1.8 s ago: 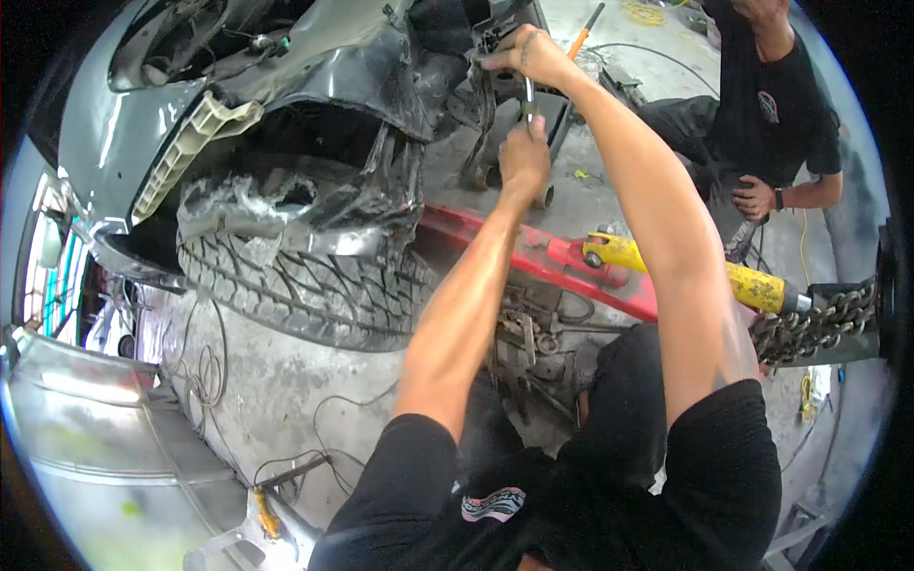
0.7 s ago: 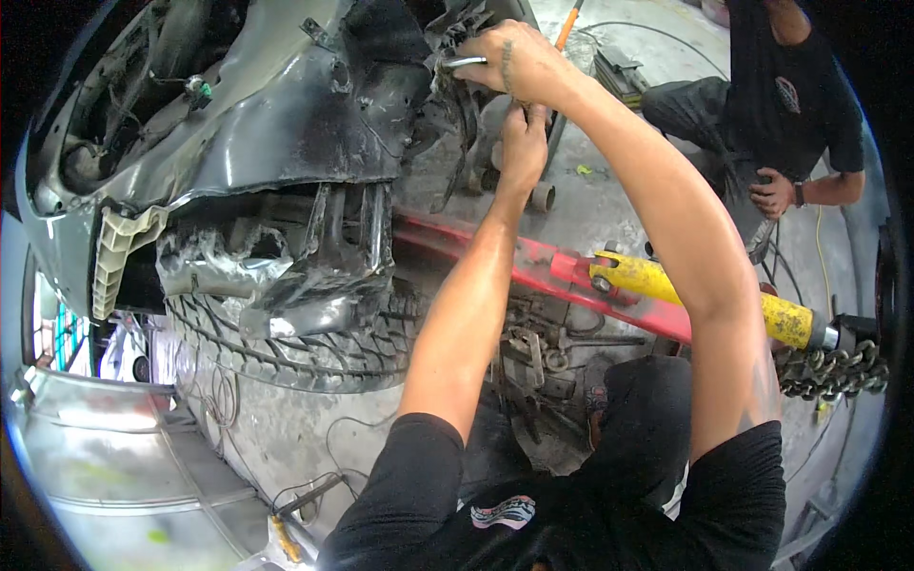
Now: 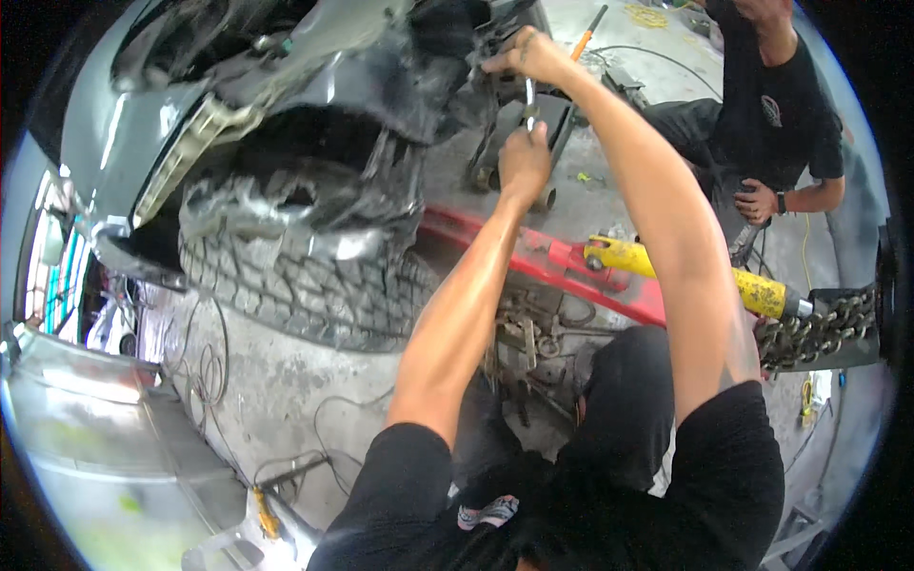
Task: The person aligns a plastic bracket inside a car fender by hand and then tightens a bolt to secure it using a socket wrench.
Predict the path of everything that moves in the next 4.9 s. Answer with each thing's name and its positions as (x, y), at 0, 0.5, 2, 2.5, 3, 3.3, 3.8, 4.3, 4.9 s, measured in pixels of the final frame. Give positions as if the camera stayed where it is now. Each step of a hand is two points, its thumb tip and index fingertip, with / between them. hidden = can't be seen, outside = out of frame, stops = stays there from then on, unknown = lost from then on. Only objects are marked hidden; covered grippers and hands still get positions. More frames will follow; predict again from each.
chrome socket wrench with black handle: (530, 97) (526, 93) (522, 96) (527, 90) (518, 79) (514, 76) (533, 89) (520, 98) (536, 104)
left hand: (540, 120)/(533, 136) (542, 106)/(536, 111) (535, 117)/(526, 131) (545, 100)/(541, 110) (548, 77)/(540, 64) (545, 68)/(537, 60) (549, 99)/(546, 112) (531, 119)/(526, 129) (544, 137)/(533, 146)
right hand: (487, 63)/(492, 58) (488, 70)/(497, 60) (488, 67)/(483, 62) (499, 70)/(495, 65) (489, 67)/(487, 51) (485, 66)/(483, 54) (484, 63)/(491, 50) (471, 70)/(476, 63) (495, 70)/(500, 77)

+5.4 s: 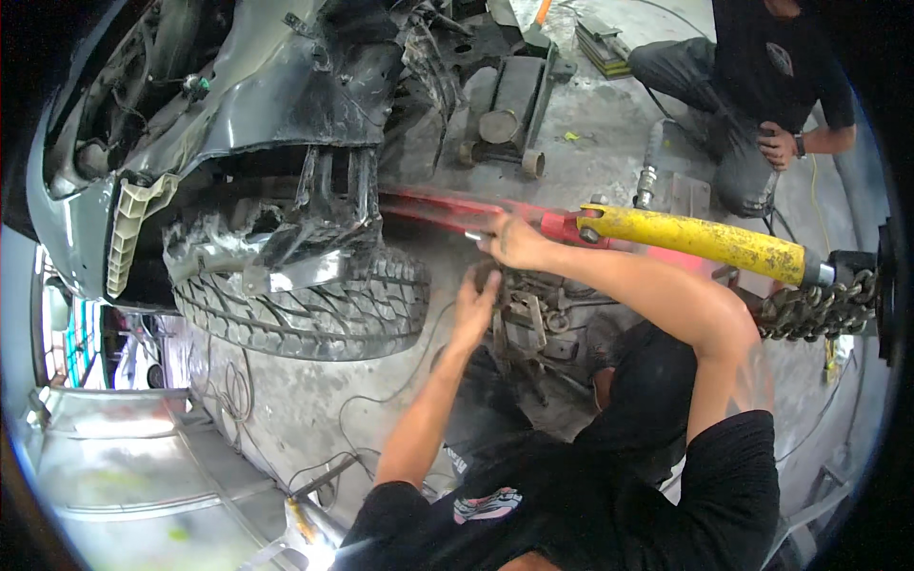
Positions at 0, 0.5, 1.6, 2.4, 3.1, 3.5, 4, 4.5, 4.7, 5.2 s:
chrome socket wrench with black handle: (488, 260) (551, 320) (572, 344) stops
left hand: (496, 268)/(490, 259) (550, 334)/(544, 327) (258, 296)/(247, 278) (273, 291)/(255, 267) (281, 282)/(259, 259) stops
right hand: (480, 239)/(480, 232) (535, 291)/(529, 284) (455, 10)/outside (436, 23)/(439, 13) (473, 43)/(461, 24) (492, 33)/(471, 14) (456, 62)/(445, 38) (443, 68)/(447, 64) stops

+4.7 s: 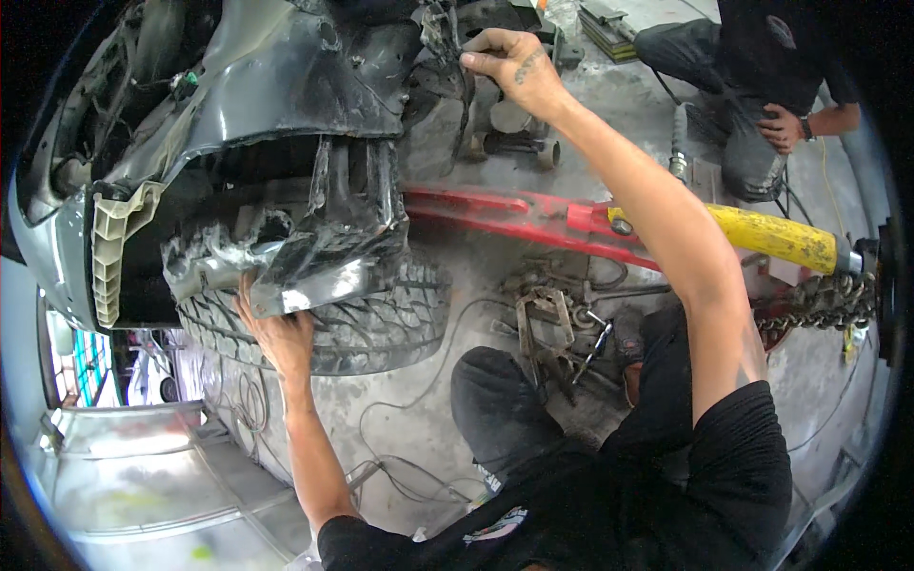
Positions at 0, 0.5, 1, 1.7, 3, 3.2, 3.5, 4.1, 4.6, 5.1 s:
black wiring harness with green connector: (467, 77) (468, 77) (477, 67) (489, 63) (497, 63) (494, 68) (490, 67) (471, 81) (452, 82) (455, 82)
left hand: (291, 300)/(271, 278) (292, 302)/(270, 275) (291, 300)/(267, 273) (486, 68)/(477, 55) (497, 42)/(478, 58) (491, 47)/(472, 57) (488, 51)/(472, 65) (469, 74)/(461, 84) (436, 71)/(427, 62) (440, 67)/(429, 60)
right hand: (463, 56)/(465, 55) (466, 57)/(467, 53) (483, 48)/(470, 29) (504, 43)/(495, 28) (490, 42)/(477, 46) (485, 46)/(473, 48) (488, 43)/(477, 49) (465, 49)/(457, 55) (452, 54)/(447, 50) (456, 54)/(464, 47)

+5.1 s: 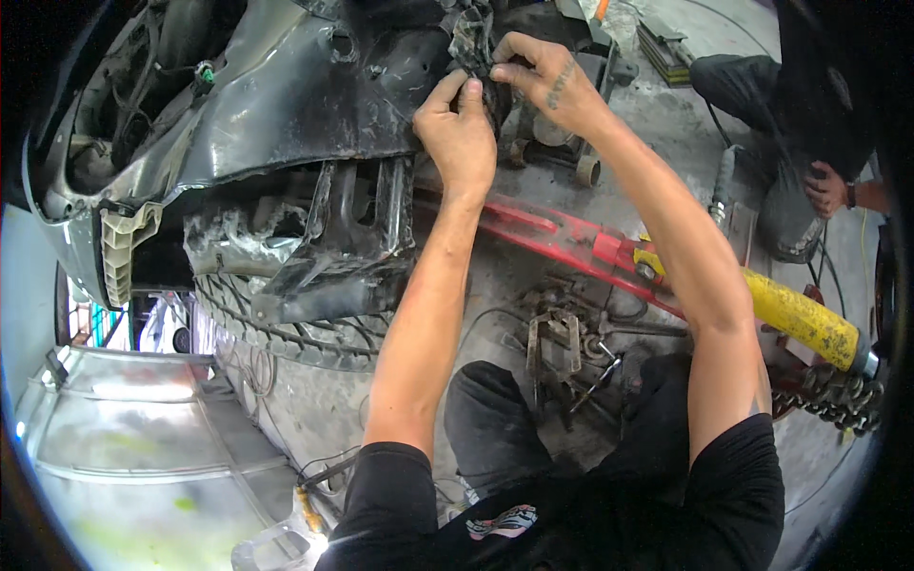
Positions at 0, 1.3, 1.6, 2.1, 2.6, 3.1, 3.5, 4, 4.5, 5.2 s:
left hand: (475, 77)/(466, 67) (481, 83)/(475, 75) (486, 85)/(479, 78) (488, 85)/(480, 73) (486, 86)/(480, 74) (485, 87)/(478, 71) (489, 89)/(482, 74) (551, 267)/(542, 231) (301, 347)/(292, 333) (310, 318)/(294, 296)
right hand: (494, 66)/(504, 57) (497, 70)/(511, 64) (499, 76)/(515, 75) (503, 72)/(515, 73) (497, 73)/(514, 76) (500, 73)/(519, 82) (502, 68)/(517, 70) (570, 175)/(562, 137) (564, 366)/(558, 338) (542, 340)/(543, 312)

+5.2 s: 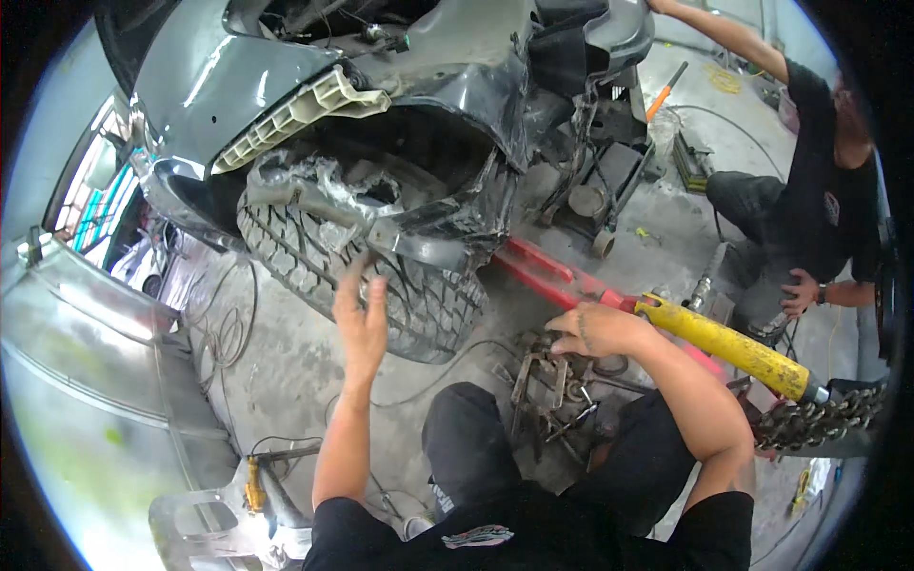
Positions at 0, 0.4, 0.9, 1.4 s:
left hand: (377, 272)/(363, 250) (419, 218)/(441, 247) (424, 219)/(439, 258) (425, 221)/(443, 241)
right hand: (556, 347)/(558, 329) (568, 338)/(566, 316) (575, 335)/(575, 314) (561, 320)/(557, 298)

